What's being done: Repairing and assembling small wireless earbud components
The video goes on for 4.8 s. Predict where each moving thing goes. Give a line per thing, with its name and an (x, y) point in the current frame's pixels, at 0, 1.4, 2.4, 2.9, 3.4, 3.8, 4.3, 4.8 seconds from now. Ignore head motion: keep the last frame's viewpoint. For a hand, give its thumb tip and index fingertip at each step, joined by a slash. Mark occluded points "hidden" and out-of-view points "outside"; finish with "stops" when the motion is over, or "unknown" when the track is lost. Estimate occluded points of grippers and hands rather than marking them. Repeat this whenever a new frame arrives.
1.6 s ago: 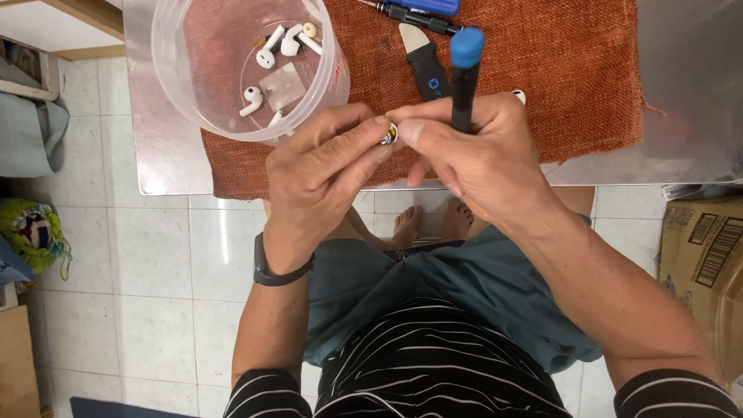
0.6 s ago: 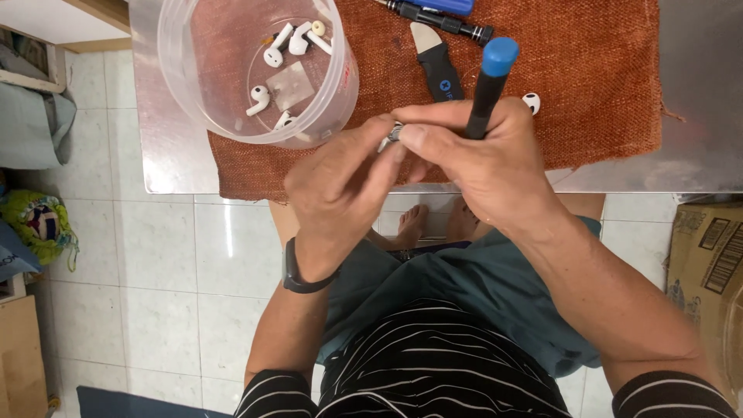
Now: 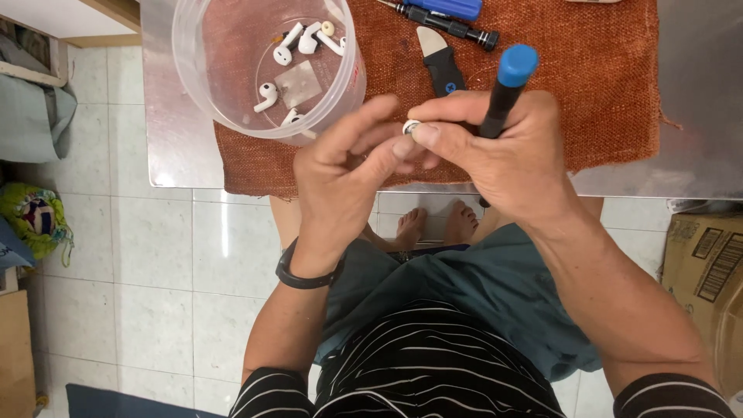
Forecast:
black screwdriver with light blue cap: (502, 100) (568, 110) (622, 72) stops
white earbud body with stem: (411, 128) (406, 130) (455, 147) (456, 142) (463, 154) (478, 147) (623, 113) (589, 109)
left hand: (408, 147)/(393, 100) (397, 125)/(414, 124) (438, 146)/(435, 128) (449, 162)/(447, 131) (463, 163)/(460, 141) (482, 151)/(477, 135) (613, 113)/(643, 95) (518, 114)/(508, 121)
right hand: (416, 128)/(414, 113) (502, 106)/(497, 73) (470, 140)/(466, 127) (467, 147)/(462, 140) (475, 154)/(464, 148) (488, 144)/(475, 139) (633, 99)/(617, 106) (600, 111)/(593, 108)

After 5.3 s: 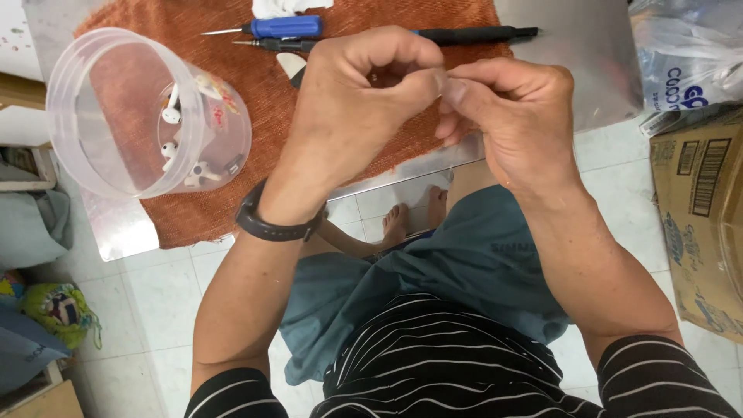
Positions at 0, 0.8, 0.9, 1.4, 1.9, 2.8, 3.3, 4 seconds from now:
white earbud body with stem: (440, 85) (442, 94) (447, 92) (442, 106) (440, 108) (448, 83) (441, 75) (446, 73)
white earbud cap with black mesh: hidden (427, 97) (430, 97) (423, 103) (420, 118) (426, 87) (433, 69) (439, 66)
left hand: (431, 80)/(440, 87) (427, 92)/(435, 81) (421, 98)/(431, 76) (424, 118)/(425, 96) (421, 131)/(423, 95) (421, 76)/(429, 73) (436, 99)/(437, 38) (447, 68)/(444, 42)
right hand: (443, 84)/(437, 78) (435, 100)/(429, 93) (436, 100)/(433, 87) (431, 109)/(439, 96) (444, 112)/(445, 108) (436, 90)/(431, 77) (449, 69)/(438, 69) (456, 59)/(470, 93)

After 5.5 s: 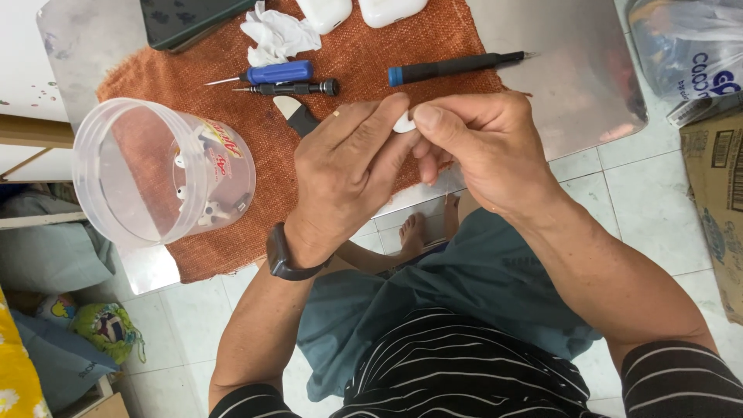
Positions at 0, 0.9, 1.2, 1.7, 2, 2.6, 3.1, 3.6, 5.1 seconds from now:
white earbud body with stem: (412, 122) (406, 130) (408, 127) (418, 117) (412, 129) (425, 117) (424, 115) (427, 109) (409, 149)
white earbud cap with black mesh: (402, 123) (386, 127) (385, 129) (386, 116) (380, 108) (395, 115) (408, 121) (414, 119) (390, 144)
left hand: (416, 127)/(404, 98) (392, 145)/(387, 112) (388, 140)/(386, 122) (389, 138)/(382, 109) (382, 128)/(375, 108) (398, 148)/(416, 117) (409, 142)/(411, 112) (422, 132)/(417, 105) (393, 166)/(390, 116)
right hand: (416, 114)/(408, 142) (398, 132)/(400, 117) (402, 133)/(399, 117) (418, 123)/(411, 114) (417, 135)/(404, 123) (412, 130)/(403, 115) (419, 121)/(407, 115) (429, 110)/(419, 111) (414, 133)/(403, 137)

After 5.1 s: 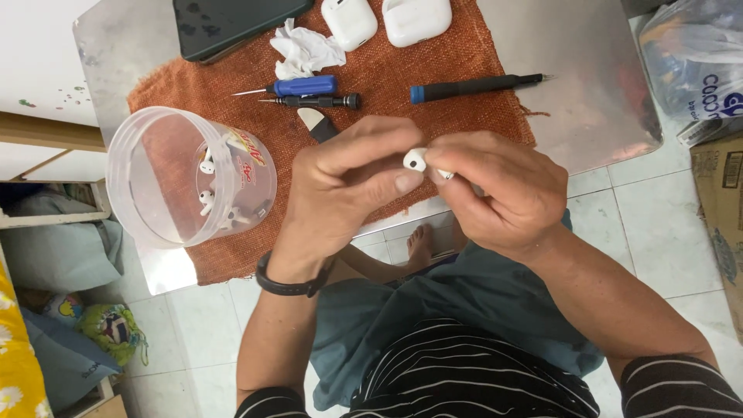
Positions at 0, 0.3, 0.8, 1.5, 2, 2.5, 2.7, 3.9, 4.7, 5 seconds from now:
white earbud body with stem: (432, 165) (413, 164) (417, 180) (407, 171) (401, 177) (403, 182) (398, 182) (385, 163) (383, 146) (392, 133)
white earbud cap with black mesh: (413, 160) (407, 172) (407, 186) (397, 179) (394, 186) (401, 191) (396, 191) (368, 165) (369, 148) (375, 139)
left hand: (416, 181)/(415, 134) (410, 172)/(404, 156) (414, 199)/(400, 169) (403, 192)/(394, 160) (401, 199)/(396, 169) (407, 202)/(392, 164) (393, 200)/(390, 176) (372, 175)/(382, 173) (362, 149)/(377, 142) (371, 146)/(379, 117)
right hand: (437, 150)/(427, 154) (416, 186)/(426, 152) (411, 190)/(412, 168) (413, 174)/(409, 165) (408, 175)/(399, 167) (415, 182)/(406, 172) (409, 180)/(400, 171) (389, 177)/(386, 156) (374, 148)/(383, 133) (383, 130)/(390, 128)

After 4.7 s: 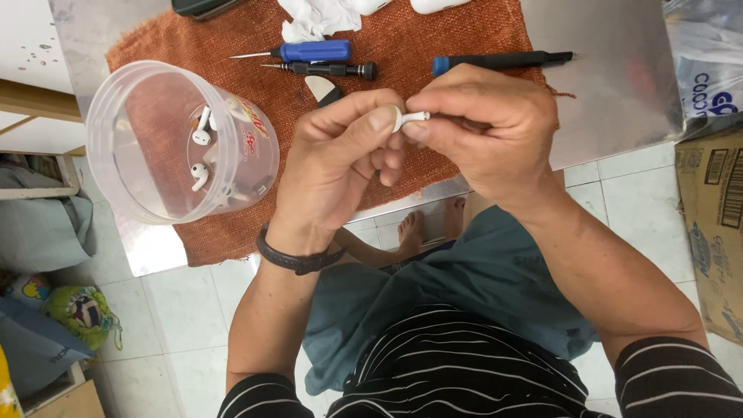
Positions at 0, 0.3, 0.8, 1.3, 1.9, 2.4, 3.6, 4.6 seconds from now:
white earbud body with stem: (410, 117) (420, 103) (427, 103) (428, 107) (429, 106) (427, 104) (429, 102) (423, 104)
white earbud cap with black mesh: (394, 118) (401, 109) (409, 111) (417, 108) (418, 108) (416, 105) (418, 104) (413, 107)
left hand: (388, 119)/(403, 112) (398, 115)/(406, 84) (415, 138)/(404, 84) (430, 117)/(418, 83) (436, 115)/(425, 75) (437, 114)/(428, 72) (431, 117)/(424, 65) (431, 113)/(425, 72)
right hand: (398, 119)/(411, 103) (410, 100)/(419, 96) (424, 98)/(421, 114) (440, 89)/(427, 98) (439, 93)/(432, 98) (440, 93)/(437, 99) (438, 88)/(451, 120) (431, 89)/(417, 97)

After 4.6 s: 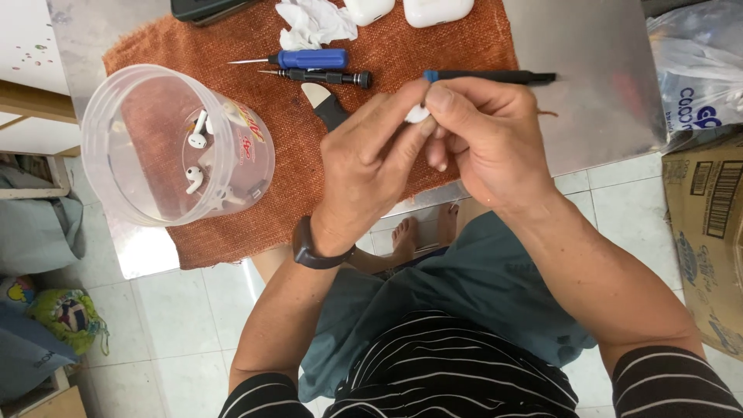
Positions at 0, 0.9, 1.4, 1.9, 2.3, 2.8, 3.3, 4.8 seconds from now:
white earbud body with stem: (424, 111) (428, 113) (432, 113) (439, 112) (435, 117) (431, 122) (424, 131) (412, 119)
white earbud cap with black mesh: (413, 114) (414, 123) (421, 115) (426, 121) (416, 123) (413, 122) (405, 134) (406, 128)
left hand: (431, 120)/(427, 81) (415, 139)/(422, 99) (419, 128)/(424, 88) (435, 146)/(429, 99) (417, 133)/(420, 102) (411, 137)/(415, 102) (416, 148)/(410, 122) (408, 131)/(403, 110)
right hand: (432, 97)/(417, 105) (438, 104)/(418, 100) (442, 100)/(421, 109) (442, 108)/(419, 111) (436, 114)/(419, 124) (424, 131)/(423, 113) (412, 152)/(423, 117) (413, 113)/(408, 129)

